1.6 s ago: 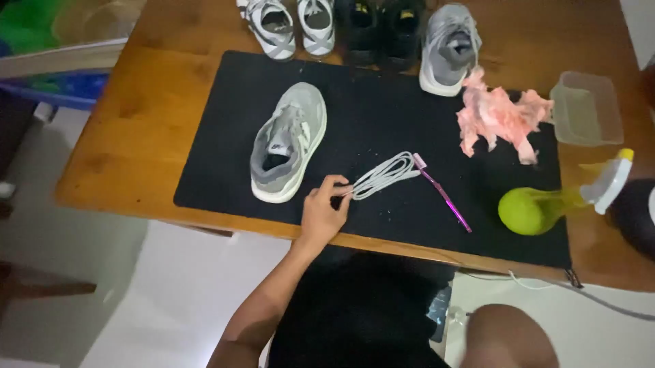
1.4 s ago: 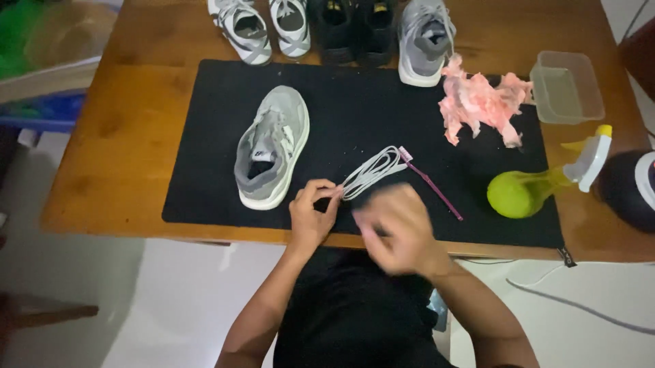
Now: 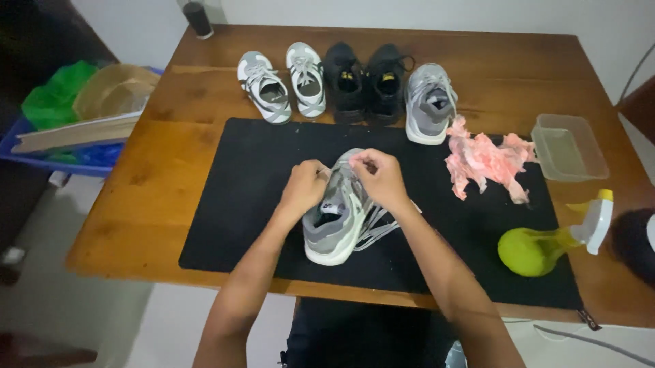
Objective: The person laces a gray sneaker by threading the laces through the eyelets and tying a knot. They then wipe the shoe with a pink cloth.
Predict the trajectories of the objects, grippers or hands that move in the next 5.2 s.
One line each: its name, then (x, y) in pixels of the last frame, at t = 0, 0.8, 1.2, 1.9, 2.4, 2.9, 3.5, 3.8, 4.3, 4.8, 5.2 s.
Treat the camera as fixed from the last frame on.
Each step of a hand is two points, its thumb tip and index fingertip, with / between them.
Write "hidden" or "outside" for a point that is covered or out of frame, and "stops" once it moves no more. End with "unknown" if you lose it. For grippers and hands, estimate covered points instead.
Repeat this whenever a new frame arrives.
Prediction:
gray sneaker with white sole: (337, 209) (343, 210) (345, 210) (345, 209) (342, 208) (344, 208) stops
left hand: (322, 172)/(326, 170) (333, 175)/(338, 171) (341, 179)/(346, 174) (340, 177)/(345, 173) (331, 176)/(334, 178) (333, 172)/(339, 178) (339, 183)/(338, 179) (341, 184)/(338, 180) (340, 182)/(341, 174) stops
right hand: (351, 165)/(350, 161) (350, 178)/(353, 178) (354, 184)/(359, 183) (353, 181)/(356, 180) (346, 177)/(349, 179) (348, 179)/(351, 178) (345, 181)/(348, 180) (347, 182)/(347, 181) (348, 181)/(346, 177) (350, 183)/(359, 182) (345, 179)/(352, 175)

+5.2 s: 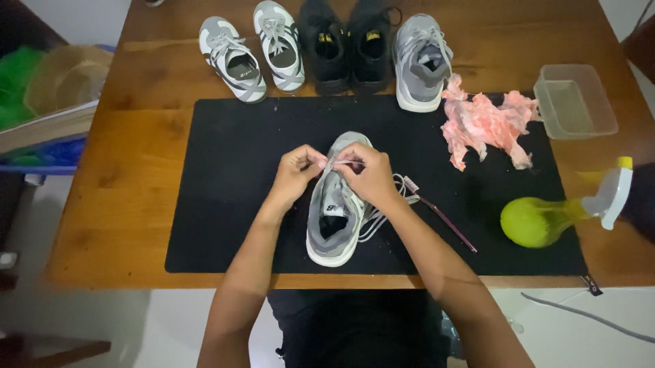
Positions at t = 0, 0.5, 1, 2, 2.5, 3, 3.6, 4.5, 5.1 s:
light gray shoelace: (376, 220) (374, 218) (379, 205) (313, 167) (319, 171) (322, 171) (324, 176) (297, 158) (287, 157)
left hand: (324, 163)/(326, 158) (275, 144)/(276, 143) (319, 166)/(302, 181) (241, 143)/(216, 134) (288, 156)/(288, 165) (294, 156)/(291, 145) (309, 156)/(303, 168) (245, 138)/(234, 134) (246, 141)/(251, 149)
right hand: (331, 166)/(338, 160) (332, 169)/(337, 163) (354, 161)/(358, 156) (334, 182)/(334, 174) (335, 178)/(334, 179) (345, 175)/(335, 175) (352, 192)/(336, 178) (354, 184)/(341, 173) (354, 183)/(341, 173)

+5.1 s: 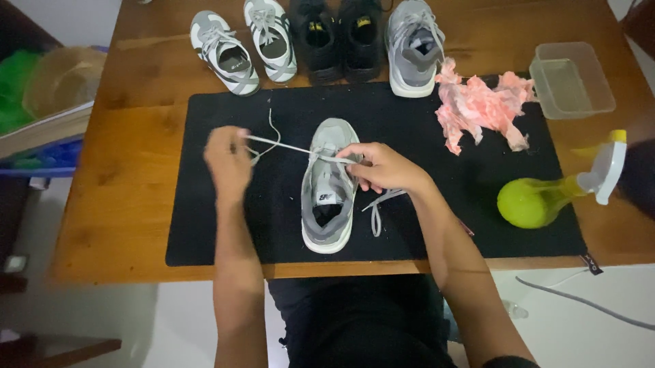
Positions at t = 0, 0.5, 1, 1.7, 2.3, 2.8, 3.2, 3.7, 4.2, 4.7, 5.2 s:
light gray shoelace: (281, 145) (251, 156) (249, 155) (253, 149) (250, 146) (266, 141) (254, 143) stops
left hand: (240, 131)/(246, 138) (312, 151)/(309, 154) (191, 136)/(190, 134) (214, 131)/(223, 137) (304, 147)/(305, 152) (255, 138)/(256, 139) (311, 166)/(327, 163) (309, 176)/(328, 159) (315, 169)/(322, 163) (312, 158)/(313, 167) (313, 160)/(314, 169)

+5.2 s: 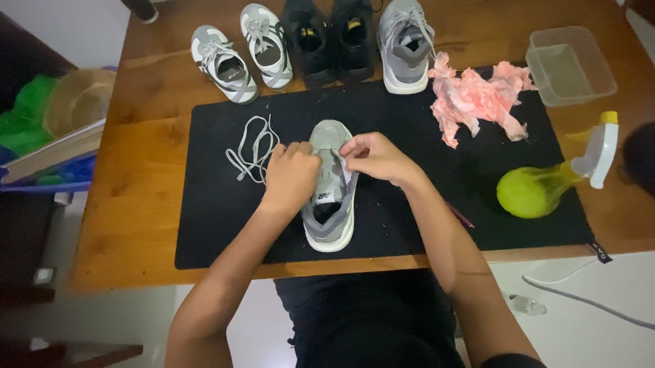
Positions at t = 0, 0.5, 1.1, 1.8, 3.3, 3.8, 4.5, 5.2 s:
light gray shoelace: (252, 149) (251, 147) (252, 148) (247, 144) (255, 147) (256, 149) (256, 148) (253, 130)
left hand: (311, 160)/(312, 168) (314, 161)/(313, 170) (325, 157)/(326, 157) (330, 152)/(325, 157) (327, 152)/(326, 154) (330, 157)/(329, 158) (327, 159)/(341, 137) (304, 125)/(333, 141)
right hand: (347, 170)/(340, 155) (347, 164)/(341, 159) (348, 162)/(342, 157) (352, 160)/(344, 153) (349, 163)/(341, 155) (345, 152)/(342, 154) (348, 153)/(346, 156) (343, 142)/(350, 147)

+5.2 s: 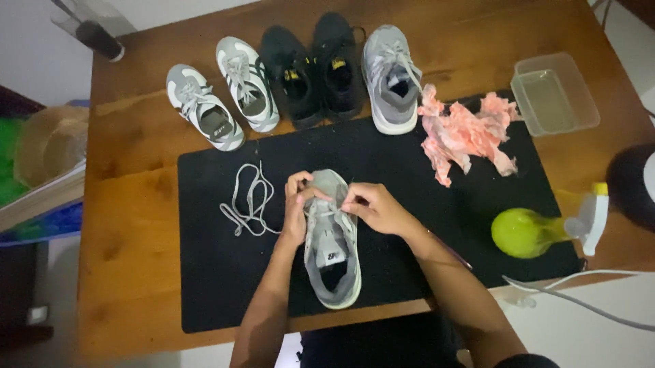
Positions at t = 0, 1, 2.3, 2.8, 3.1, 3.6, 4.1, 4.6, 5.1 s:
gray sneaker with white sole: (331, 239) (346, 241) stops
light gray shoelace: (249, 201) (252, 204) (257, 215) (254, 218) (256, 217) (254, 224) (260, 221) (303, 219) (288, 232)
left hand: (300, 196)/(329, 199) (334, 234)/(343, 200) (323, 234)/(343, 207) (322, 233)/(337, 208) (325, 234)/(346, 208) (329, 231)/(344, 206) (324, 234)/(346, 207) (244, 208)/(268, 202) (262, 220)/(259, 186)
right hand: (340, 205)/(347, 208) (359, 181)/(356, 188) (423, 145)/(422, 158) (340, 205)/(359, 205) (388, 168)/(402, 186) (350, 200)/(357, 198) (382, 183)/(398, 193) (457, 142)/(455, 152) (371, 189)/(372, 191)

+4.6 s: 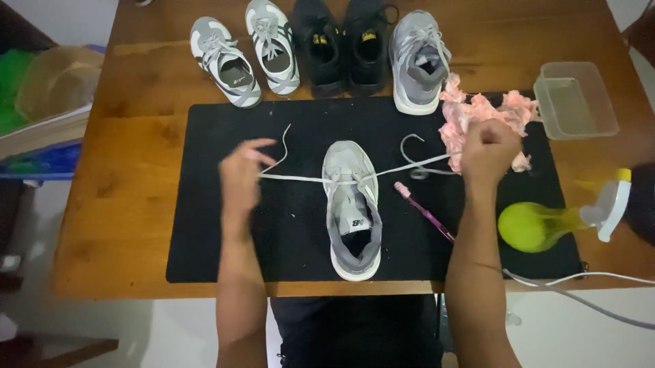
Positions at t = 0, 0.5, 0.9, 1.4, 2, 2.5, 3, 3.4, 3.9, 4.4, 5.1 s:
light gray shoelace: (307, 179) (292, 184) (263, 178) (271, 183) (270, 182) (265, 181) (309, 175) (269, 175) (270, 175) (272, 173) (308, 185)
left hand: (251, 153)/(274, 156) (269, 161)/(270, 132) (345, 201)/(351, 179) (335, 197)/(347, 177) (326, 178)/(313, 185) (319, 172)/(316, 181) (303, 162)/(280, 157) (334, 199)/(328, 180) (328, 190)/(317, 175) (332, 187)/(334, 179) (291, 162)/(285, 150)
right hand: (472, 124)/(469, 134) (382, 156)/(382, 158) (357, 170)/(377, 181) (420, 142)/(428, 161) (397, 156)/(398, 153) (333, 190)/(333, 178) (357, 162)/(350, 165) (344, 185)/(345, 180) (337, 193)/(345, 194) (337, 191)/(345, 196) (336, 191)/(340, 190)

